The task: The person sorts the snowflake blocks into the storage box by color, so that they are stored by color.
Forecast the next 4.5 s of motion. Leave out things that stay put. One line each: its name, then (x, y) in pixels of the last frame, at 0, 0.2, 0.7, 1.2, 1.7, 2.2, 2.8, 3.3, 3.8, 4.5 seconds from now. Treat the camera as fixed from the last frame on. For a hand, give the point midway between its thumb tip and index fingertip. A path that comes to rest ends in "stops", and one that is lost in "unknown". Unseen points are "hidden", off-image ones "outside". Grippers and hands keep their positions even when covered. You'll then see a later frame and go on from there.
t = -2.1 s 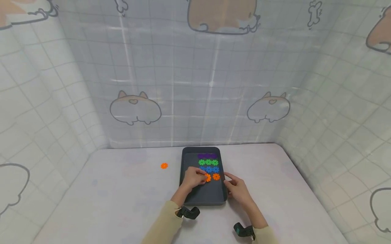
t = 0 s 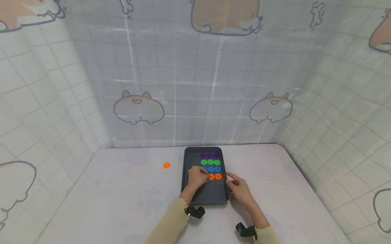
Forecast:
orange snowflake block: (167, 165) (167, 165) (167, 165) (167, 165) (167, 165) (167, 165) (166, 164) (173, 165) (178, 164) (191, 167)
left hand: (204, 177) (205, 176) (193, 166) (171, 160) (162, 160) (161, 163) (161, 166) (167, 165) (172, 164) (184, 167)

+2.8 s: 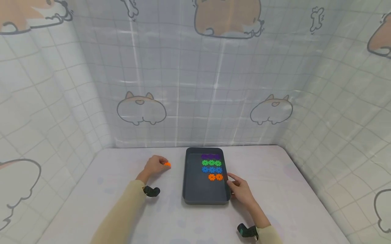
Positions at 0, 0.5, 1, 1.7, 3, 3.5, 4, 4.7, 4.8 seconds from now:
orange snowflake block: (167, 164) (175, 165) (180, 165) (192, 168) (204, 176) stops
left hand: (162, 166) (169, 165) (174, 164) (186, 167) (198, 175) stops

